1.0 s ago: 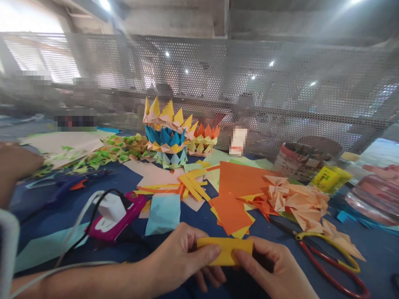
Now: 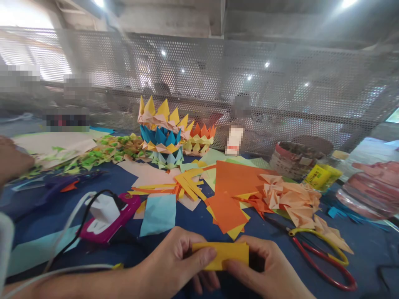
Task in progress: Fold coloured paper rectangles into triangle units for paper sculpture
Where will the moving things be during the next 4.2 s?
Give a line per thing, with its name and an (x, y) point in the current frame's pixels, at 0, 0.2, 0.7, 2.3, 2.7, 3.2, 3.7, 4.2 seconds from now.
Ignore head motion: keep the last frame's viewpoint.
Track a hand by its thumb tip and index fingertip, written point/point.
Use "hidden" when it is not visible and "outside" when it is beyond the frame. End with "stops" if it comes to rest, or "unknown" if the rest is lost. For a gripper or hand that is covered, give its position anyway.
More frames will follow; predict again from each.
yellow paper piece: (223, 255) (223, 255) (224, 259) (218, 247) (218, 236) (223, 231) (228, 252) (226, 253)
left hand: (221, 247)/(219, 275) (223, 250)/(219, 278) (223, 257)/(220, 279) (212, 260)/(205, 266) (214, 249)/(204, 251) (215, 242)/(201, 244) (200, 249)/(207, 259) (200, 249)/(208, 261)
right hand: (223, 262)/(226, 262) (224, 261)/(222, 249) (224, 267)/(231, 281) (228, 252)/(233, 268) (234, 242)/(241, 260) (238, 234)/(246, 252) (251, 234)/(248, 247) (254, 239)/(242, 226)

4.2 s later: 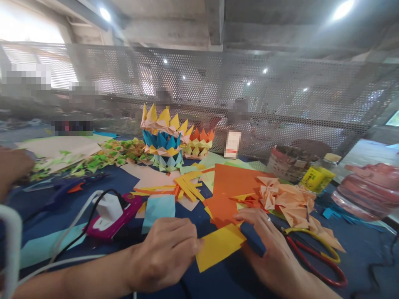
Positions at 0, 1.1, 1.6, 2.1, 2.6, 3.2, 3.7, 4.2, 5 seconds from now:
yellow paper piece: (219, 247) (216, 260) (218, 253) (219, 259) (219, 251) (216, 258) (215, 254) stops
left hand: (196, 242)/(203, 253) (205, 256)/(195, 272) (210, 261)/(193, 272) (219, 298)/(204, 277) (201, 264)/(213, 270) (199, 266)/(209, 278) (196, 258)/(207, 289) (207, 257)/(205, 265) (206, 259)/(203, 266)
right hand: (247, 234)/(235, 222) (234, 250)/(226, 259) (229, 252)/(225, 256) (234, 265)/(220, 266) (229, 254)/(223, 263) (230, 261)/(219, 272) (225, 274)/(220, 282) (214, 271)/(221, 274) (213, 267)/(220, 271)

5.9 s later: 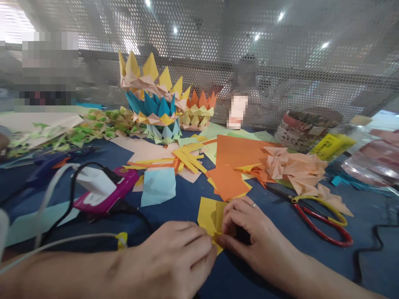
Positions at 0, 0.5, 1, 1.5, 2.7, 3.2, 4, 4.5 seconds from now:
left hand: (212, 263)/(218, 256) (209, 264)/(224, 252) (221, 269)/(216, 253) (220, 274)/(220, 258) (223, 271)/(214, 252) (217, 245)/(203, 245) (234, 289)/(223, 261) (226, 266)/(225, 249)
right hand: (220, 234)/(230, 238) (220, 233)/(228, 236) (220, 233)/(228, 237) (217, 235)/(227, 231) (230, 235)/(211, 244) (230, 235)/(212, 246) (234, 218)/(217, 208) (233, 205)/(222, 199)

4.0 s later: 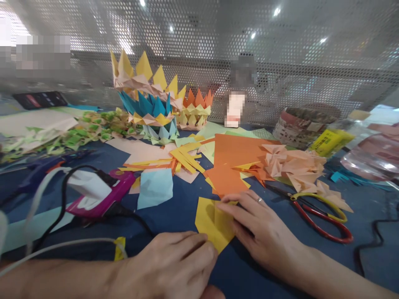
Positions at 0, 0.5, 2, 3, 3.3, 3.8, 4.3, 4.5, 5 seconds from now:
yellow paper piece: (216, 223) (217, 223) (214, 252) (216, 235) (214, 233) (214, 233) (214, 232) (214, 232) (210, 228)
left hand: (230, 293)/(220, 263) (223, 268)/(223, 251) (184, 238)/(211, 243) (211, 246)/(211, 258) (209, 233)/(207, 244) (208, 234)/(205, 244) (210, 234)/(207, 242) (208, 233)/(207, 238) (207, 265)/(219, 260)
right hand: (232, 218)/(215, 209) (231, 205)/(220, 198) (230, 242)/(218, 245) (229, 244)/(226, 250) (219, 244)/(225, 244) (218, 237)/(225, 241) (219, 235)/(225, 239) (219, 236)/(222, 234) (216, 239)/(223, 235)

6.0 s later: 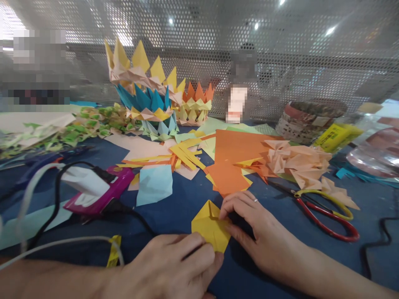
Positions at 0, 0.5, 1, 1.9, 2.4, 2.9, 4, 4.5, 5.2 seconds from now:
yellow paper piece: (211, 227) (212, 227) (212, 227) (213, 229) (215, 233) (212, 236) (209, 236) (209, 232) (213, 235)
left hand: (221, 293)/(219, 261) (210, 270)/(223, 259) (207, 264)/(218, 256) (214, 253)/(213, 252) (218, 261)/(214, 256) (221, 284)/(213, 265) (218, 286)/(207, 272) (226, 281)/(209, 271) (219, 283)/(212, 277)
right hand: (229, 220)/(222, 221) (236, 220)/(225, 228) (237, 221)/(225, 225) (241, 222)/(218, 223) (230, 242)/(229, 252) (232, 250)/(224, 258) (216, 238)/(223, 247) (218, 237)/(225, 244) (229, 221)/(226, 221)

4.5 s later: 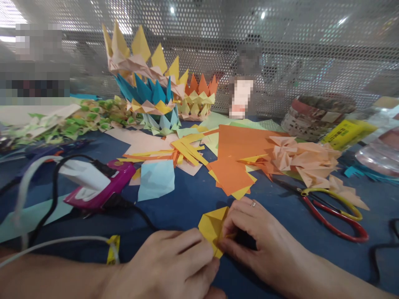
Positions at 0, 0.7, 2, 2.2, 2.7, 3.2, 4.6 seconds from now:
yellow paper piece: (213, 230) (217, 233) (218, 236) (218, 236) (216, 235) (224, 230) (222, 226)
left hand: (232, 282)/(213, 269) (224, 284)/(217, 276) (201, 215)/(221, 215) (201, 218)/(221, 215) (199, 218)/(222, 215) (199, 223)/(228, 213) (213, 244)/(222, 248)
right hand: (222, 235)/(229, 242) (233, 219)/(231, 219) (235, 221)/(233, 215) (243, 232)/(237, 224) (245, 244)/(225, 253) (245, 221)/(239, 230) (231, 246)/(241, 260)

